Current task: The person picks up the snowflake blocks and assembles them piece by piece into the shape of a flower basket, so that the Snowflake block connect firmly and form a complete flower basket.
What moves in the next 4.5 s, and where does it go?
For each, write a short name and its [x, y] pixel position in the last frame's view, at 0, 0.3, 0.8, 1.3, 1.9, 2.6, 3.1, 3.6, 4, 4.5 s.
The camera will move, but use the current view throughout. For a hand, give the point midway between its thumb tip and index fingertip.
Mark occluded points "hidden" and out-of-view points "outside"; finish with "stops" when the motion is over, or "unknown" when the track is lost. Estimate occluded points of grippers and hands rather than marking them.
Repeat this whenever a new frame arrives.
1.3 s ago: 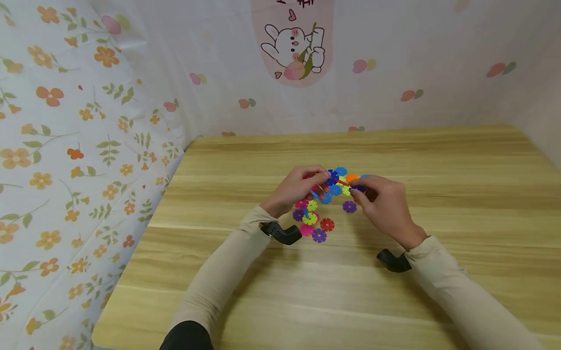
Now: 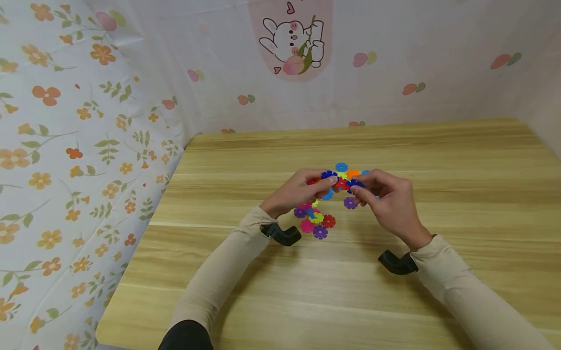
multicolored snowflake block chain: [316, 181] [317, 174] [317, 165] [301, 155] [272, 165] stops
red and blue snowflake block pair: [348, 185] [349, 176] [350, 172] [327, 168] [288, 175] [286, 185] stops
purple snowflake block: [300, 212] [300, 212] [300, 212] [300, 212] [300, 212] [300, 212] [300, 212] [301, 209] [301, 202] [322, 197]
red snowflake block: [329, 221] [329, 221] [329, 221] [329, 221] [329, 221] [329, 221] [329, 221] [328, 219] [329, 215] [338, 192]
left hand: [339, 186] [337, 178] [315, 167] [285, 181] [258, 179] [250, 177] [284, 205] [308, 214] [310, 207] [326, 195]
right hand: [357, 187] [355, 178] [358, 171] [335, 169] [293, 175] [292, 181] [341, 185] [331, 222] [334, 219] [340, 195]

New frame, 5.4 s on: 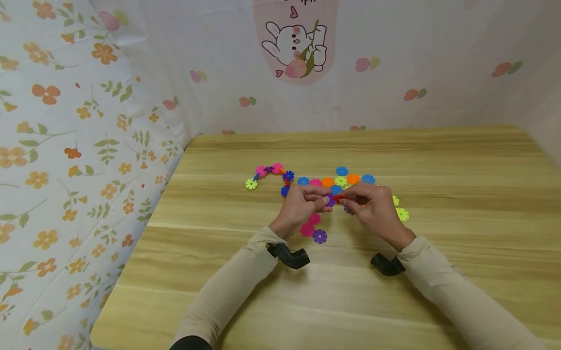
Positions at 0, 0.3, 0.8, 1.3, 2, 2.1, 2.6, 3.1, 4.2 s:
red snowflake block: [339, 198] [339, 203] [328, 193] [329, 194] [333, 191] [332, 191] [332, 193] [323, 190] [324, 191]
purple snowflake block: [348, 208] [348, 207] [347, 206] [348, 209] [339, 196] [338, 196] [336, 199] [330, 194] [332, 193]
right hand: [343, 200] [345, 206] [352, 208] [354, 207] [347, 196] [346, 196] [343, 199] [364, 196] [367, 196]

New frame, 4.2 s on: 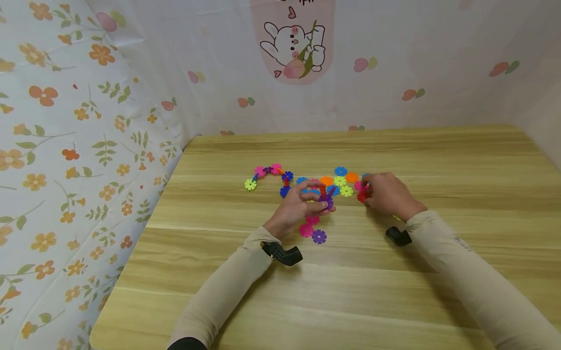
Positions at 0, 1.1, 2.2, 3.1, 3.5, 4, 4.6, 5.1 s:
purple snowflake block: [327, 203] [325, 202] [318, 200] [313, 194] [316, 198] [323, 201] [324, 206] [314, 203]
red snowflake block: [323, 192] hidden [311, 192] [300, 188] [304, 192] [309, 195] [311, 199] [301, 198]
purple snowflake block: [330, 193] [328, 194] hidden [307, 184] [310, 188] [317, 190] [318, 195] [309, 194]
red snowflake block: [363, 195] [338, 196] [326, 195] [316, 183] [318, 187] [322, 191] [327, 195] [316, 193]
purple snowflake block: [319, 236] [319, 236] [319, 236] [319, 235] [329, 202] [334, 195] [332, 200] [322, 196]
right hand: [365, 196] [342, 200] [338, 204] [324, 236] [335, 206] [341, 197] [339, 201] [329, 197]

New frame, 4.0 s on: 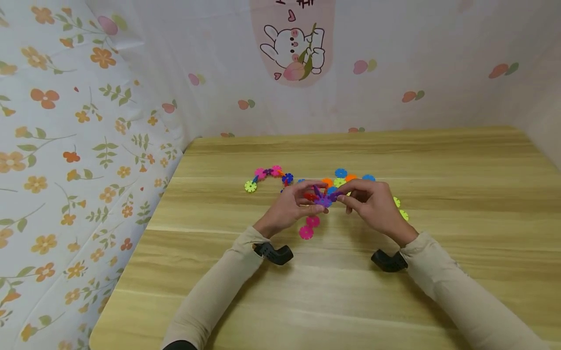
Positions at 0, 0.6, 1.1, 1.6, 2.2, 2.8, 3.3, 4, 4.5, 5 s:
purple snowflake block: [323, 202] [324, 208] [314, 205] [302, 196] [307, 197] [315, 200] [317, 200] [308, 195] stops
red snowflake block: [309, 196] [311, 201] [301, 200] [290, 198] [293, 199] [302, 203] [305, 204] [296, 198] stops
purple snowflake block: [316, 192] [318, 197] [309, 196] [293, 190] [298, 190] hidden hidden hidden hidden hidden
purple snowflake block: [334, 196] [332, 202] [322, 198] [307, 187] [313, 187] hidden hidden hidden hidden hidden
pink snowflake block: [313, 221] [313, 221] [313, 221] [313, 221] [324, 219] [328, 195] [328, 197] [317, 187] stops
pink snowflake block: [306, 232] [306, 232] [306, 232] [306, 232] [306, 232] [306, 232] [306, 232] [306, 232] [304, 232] [325, 229]
left hand: [330, 196] [332, 202] [325, 201] [312, 191] [320, 191] [328, 195] [331, 195] [321, 188] stops
right hand: [341, 198] [339, 202] [329, 199] [316, 221] [328, 215] [333, 196] [334, 198] [326, 216] [309, 231] [328, 229]

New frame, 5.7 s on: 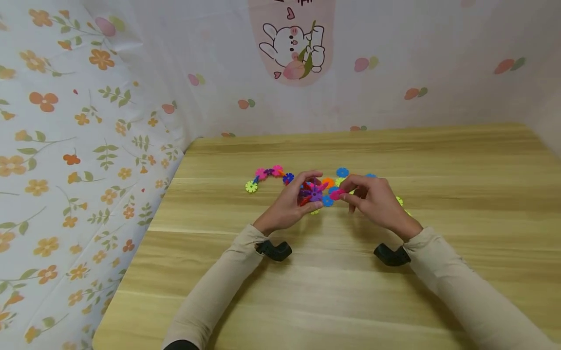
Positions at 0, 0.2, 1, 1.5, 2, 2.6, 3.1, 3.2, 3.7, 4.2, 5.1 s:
purple snowflake block: [316, 195] [318, 198] [321, 196] [325, 197] [326, 202] [318, 207] [322, 210] [323, 210] [321, 208] [321, 205] [324, 204]
red snowflake block: [305, 201] [307, 203] [311, 202] [313, 202] [316, 207] [313, 216] [316, 218] [317, 217] [314, 216] [316, 213] [319, 211]
pink snowflake block: [322, 188] [323, 189] [328, 187] [327, 189] [327, 191] [323, 196] [327, 199] [327, 199] [324, 197] stops
pink snowflake block: [337, 193] [336, 193] [334, 193] [333, 192] [335, 196] [329, 202] [333, 204] [334, 205] [330, 202] [330, 198] [333, 197]
yellow snowflake block: [400, 201] [400, 201] [400, 201] [400, 201] hidden hidden [395, 202] [394, 201] [396, 202] [393, 199] [355, 205]
left hand: [327, 188] [328, 190] [333, 189] [335, 189] [338, 198] [334, 210] [338, 212] [338, 212] [336, 209] [337, 204] [339, 205]
right hand: [344, 197] [342, 196] [339, 197] [337, 196] [340, 203] [387, 201] [397, 203] [396, 204] [397, 202] [396, 201] [357, 207]

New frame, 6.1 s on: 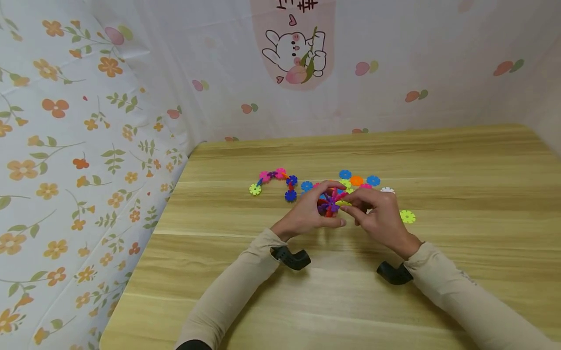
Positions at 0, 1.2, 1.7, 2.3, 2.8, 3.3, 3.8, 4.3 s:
purple snowflake block: [332, 204] [321, 206] [324, 206] [330, 205] [333, 203] [333, 206] [323, 204] [314, 210]
pink snowflake block: [339, 196] [325, 196] [328, 197] [333, 195] [335, 192] [335, 196] hidden hidden
yellow snowflake block: [344, 203] [332, 201] [335, 200] [341, 197] [343, 195] [342, 199] [335, 198] [325, 208]
yellow snowflake block: [407, 217] [404, 215] [386, 213] [347, 204] [346, 203] [344, 207] [337, 207] [324, 216]
left hand: [350, 204] [333, 202] [340, 203] [345, 200] [349, 197] [350, 203] [338, 197] [327, 208]
right hand: [345, 208] [404, 217] [392, 215] [354, 208] [351, 208] [347, 213] [347, 212] [386, 202]

